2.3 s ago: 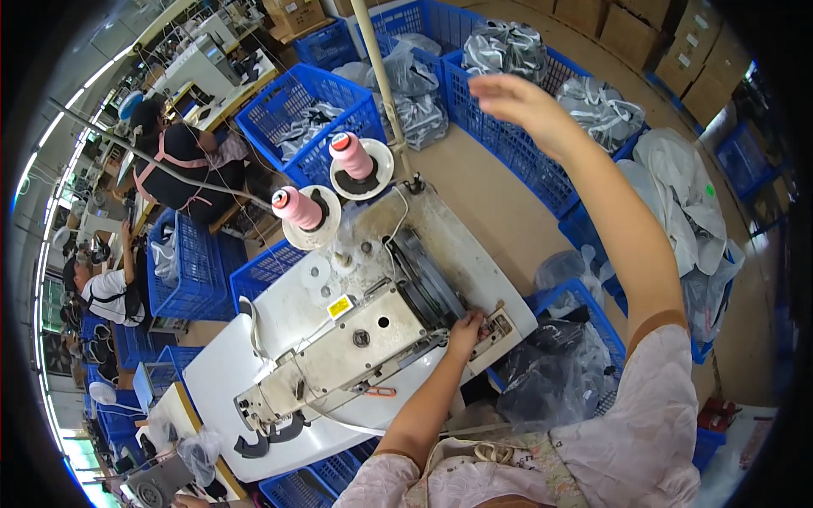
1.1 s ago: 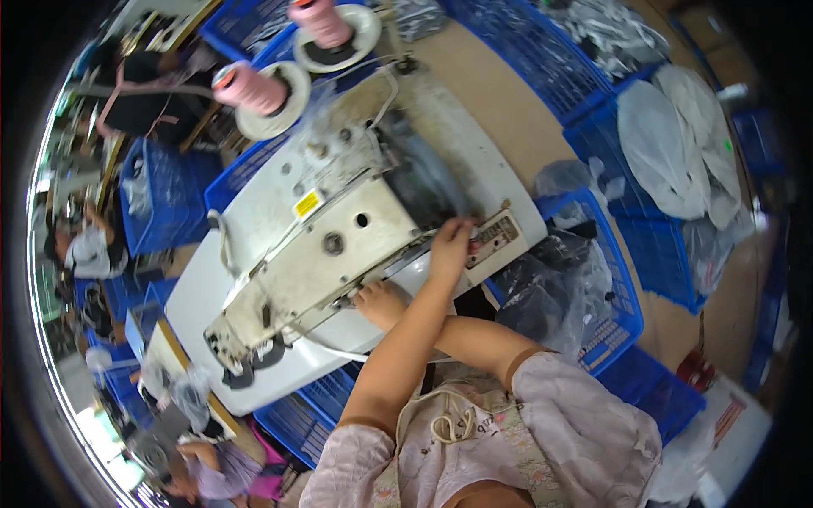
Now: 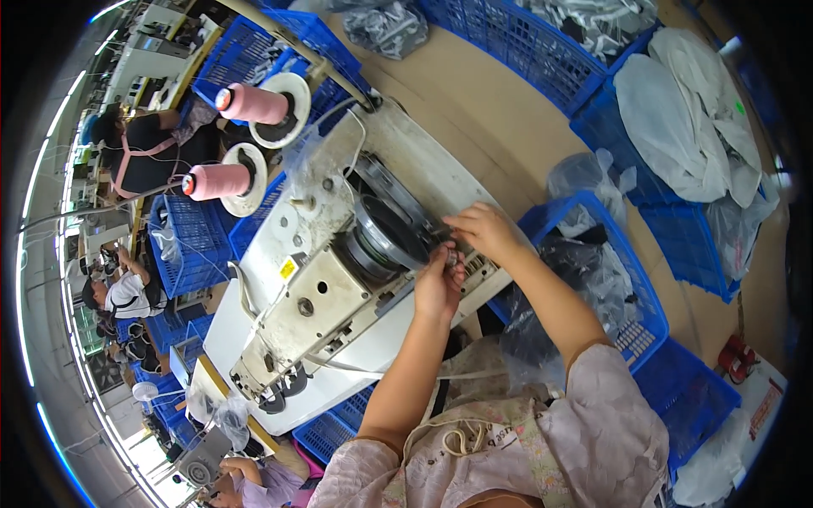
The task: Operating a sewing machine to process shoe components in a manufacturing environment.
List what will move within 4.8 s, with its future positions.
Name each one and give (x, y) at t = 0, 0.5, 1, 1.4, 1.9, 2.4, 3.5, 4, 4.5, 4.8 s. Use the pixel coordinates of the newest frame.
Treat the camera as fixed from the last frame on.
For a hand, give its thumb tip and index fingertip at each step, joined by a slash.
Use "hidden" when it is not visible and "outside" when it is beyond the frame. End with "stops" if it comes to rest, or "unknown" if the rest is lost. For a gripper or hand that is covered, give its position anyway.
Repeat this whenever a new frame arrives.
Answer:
metal bobbin case with bobbin: (451, 259) (459, 257) (437, 313) (421, 352) (403, 392) (349, 405) (341, 397) (368, 428) (370, 435) (360, 414)
left hand: (441, 248)/(450, 245) (450, 247)/(458, 244) (465, 341)/(471, 343) (454, 365)/(455, 357) (399, 385)/(403, 380) (343, 393)/(349, 391) (331, 393)/(336, 388) (357, 426)/(361, 412) (363, 438)/(367, 433) (369, 423)/(372, 420)
right hand: (456, 236)/(447, 220) (458, 239)/(449, 225) (488, 276)/(476, 265) (473, 297)/(458, 284) (424, 353)/(420, 347) (417, 344)/(418, 339) (438, 330)/(422, 318) (374, 433)/(363, 427) (374, 440)/(370, 431) (366, 417)/(361, 412)

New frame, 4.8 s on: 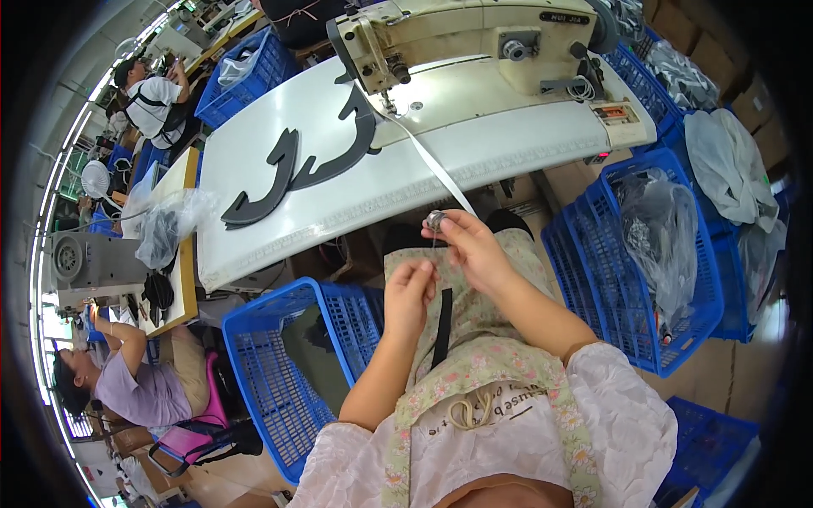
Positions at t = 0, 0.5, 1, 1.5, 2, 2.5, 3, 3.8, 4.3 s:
left hand: (424, 263)/(430, 265) (352, 193)/(350, 187) (347, 197)/(347, 191) (348, 196)/(349, 190) (349, 196)/(350, 191) (353, 202)/(352, 196) (381, 277)/(381, 276) (383, 327)/(386, 334) (362, 260)/(366, 260)
right hand: (445, 226)/(434, 221) (425, 189)/(415, 184) (417, 186)/(408, 183) (411, 191)/(403, 190) (410, 192)/(404, 192) (415, 211)/(412, 211) (522, 236)/(523, 239) (548, 286)/(548, 292) (540, 279)/(547, 284)

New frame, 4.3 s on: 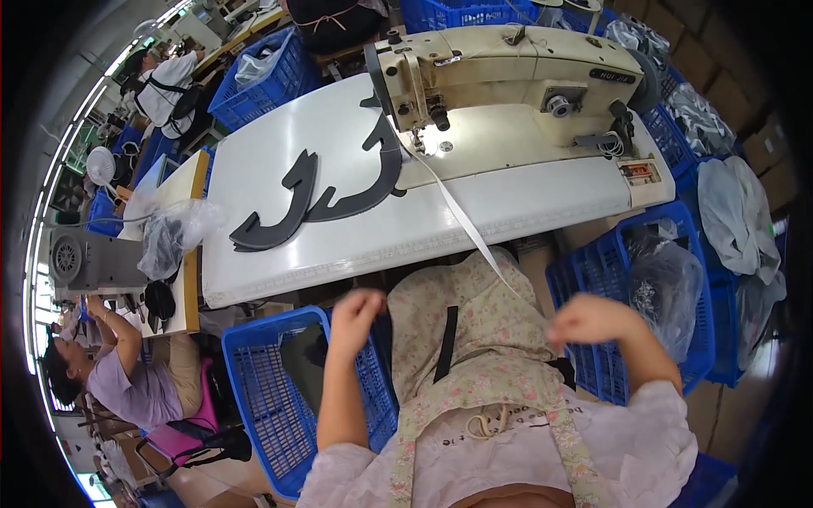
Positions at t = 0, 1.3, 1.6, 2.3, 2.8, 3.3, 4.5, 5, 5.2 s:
curved black shoe piece: (386, 182) (403, 182) (406, 203) (399, 208) (404, 202) (415, 197) (420, 200) stops
long white binding tape: (462, 218) (447, 217) (445, 227) (446, 218) (444, 215) (449, 222) (453, 217) stops
left hand: (379, 299)/(382, 298) (408, 190)/(388, 188) (411, 178)/(390, 170) (395, 153)/(383, 153) (405, 145)/(397, 147) (413, 187)/(391, 197) (416, 198)/(398, 211) stops
right hand: (551, 340)/(556, 343) (441, 197)/(431, 190) (435, 214)/(430, 201) (428, 195)/(422, 186) (433, 190)/(433, 186) (434, 198)/(433, 187) (436, 195)/(438, 185) stops

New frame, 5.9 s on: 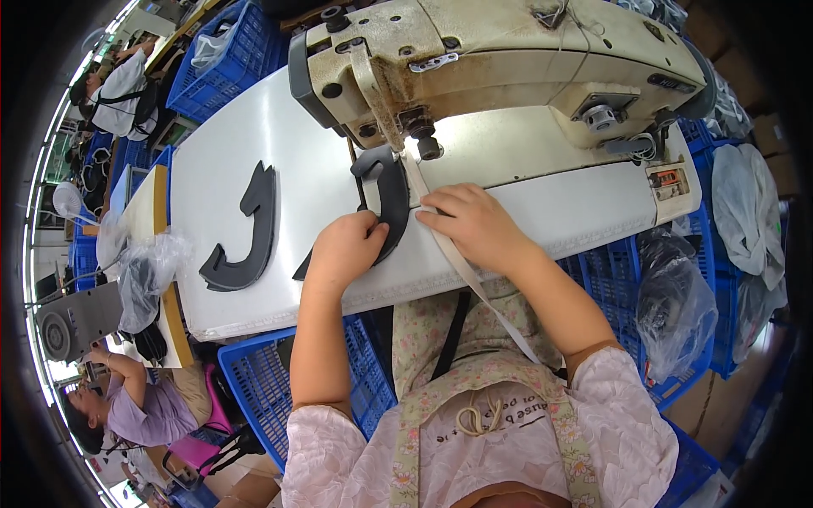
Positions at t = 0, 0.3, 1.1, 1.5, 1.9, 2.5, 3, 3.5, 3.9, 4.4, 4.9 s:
curved black shoe piece: (395, 213) (399, 209) (388, 187) (391, 187) (387, 187) (387, 191) (390, 186) (395, 180) (391, 168) (376, 155) hidden
left hand: (384, 227)/(372, 238) (385, 214)/(371, 224) (376, 198)/(360, 205) (378, 193)/(364, 195) (380, 185)/(359, 195) (385, 181)/(366, 195) (386, 181)/(370, 185) (390, 177)/(375, 178) (382, 160)/(373, 168) (382, 134)/(374, 144) (348, 133)/(341, 132)
right hand: (445, 228)/(427, 216) (444, 220)/(426, 208) (436, 214)/(420, 204) (435, 212)/(423, 203) (439, 216)/(425, 209) (436, 215)/(421, 204) (437, 217)/(419, 205) (439, 220)/(422, 206) (437, 222)/(424, 212) (439, 220)/(425, 208) (435, 214)/(423, 199)

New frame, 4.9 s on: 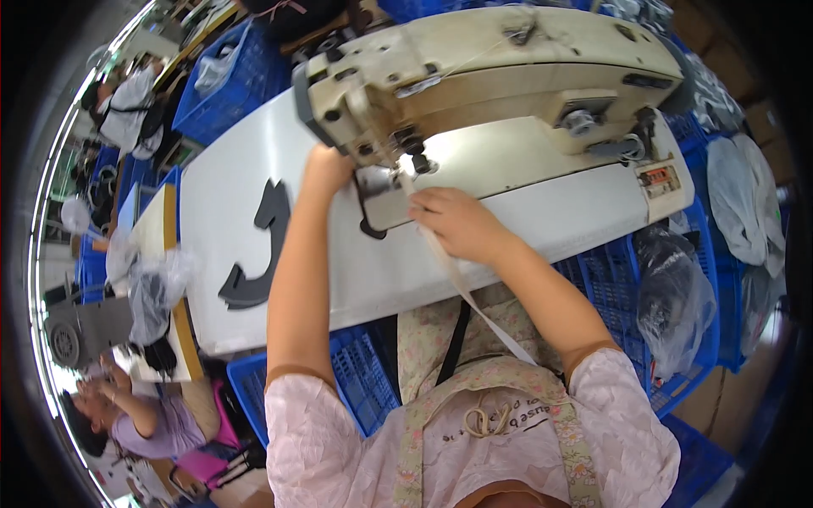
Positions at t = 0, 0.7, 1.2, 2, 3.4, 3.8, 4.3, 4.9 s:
curved black shoe piece: (267, 282) (284, 256) (380, 255) (396, 263) (395, 253) (401, 251) (398, 242) (392, 224)
left hand: (352, 153)/(346, 153) (239, 207)/(225, 210) (383, 204)/(380, 193) (391, 195)/(385, 188) (363, 175)/(365, 180) (379, 230)/(374, 252) (387, 247)/(371, 258) (376, 231)/(364, 239)
right hand: (435, 225)/(423, 212) (422, 226)/(410, 215) (426, 224)/(414, 212) (431, 224)/(418, 214) (437, 231)/(419, 216) (436, 230)/(417, 215) (441, 239)/(427, 230) (442, 238)/(427, 228)

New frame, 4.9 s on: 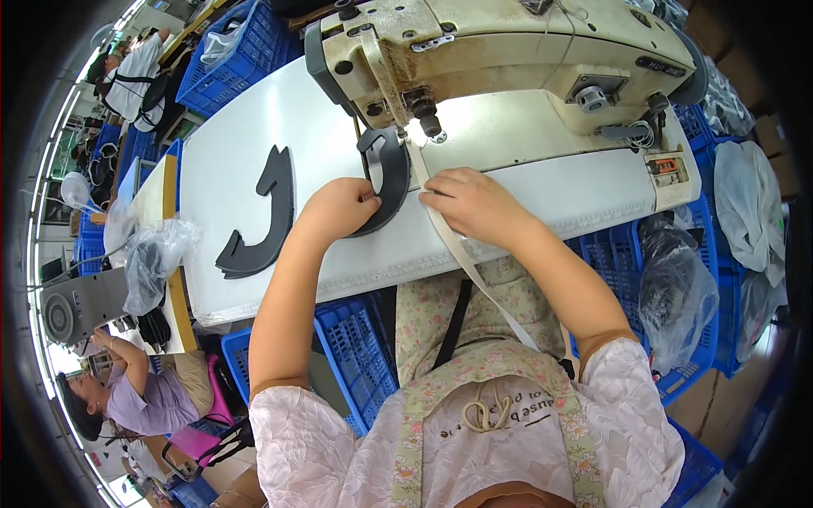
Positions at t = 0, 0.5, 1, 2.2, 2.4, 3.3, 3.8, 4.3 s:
curved black shoe piece: (394, 190) (390, 180) (392, 174) (392, 179) (396, 177) (395, 160) (386, 144) hidden
left hand: (377, 200)/(363, 209) (375, 188)/(359, 195) (381, 168)/(369, 178) (389, 163)/(375, 182) (386, 166)/(374, 177) (387, 150)/(372, 159) (383, 129)/(378, 122) (374, 117)/(370, 109)
right hand: (445, 210)/(430, 198) (444, 204)/(432, 194) (439, 199)/(424, 186) (440, 196)/(425, 185) (440, 200)/(426, 191) (440, 199)/(425, 190) (440, 200)/(425, 190) (441, 192)/(423, 181)

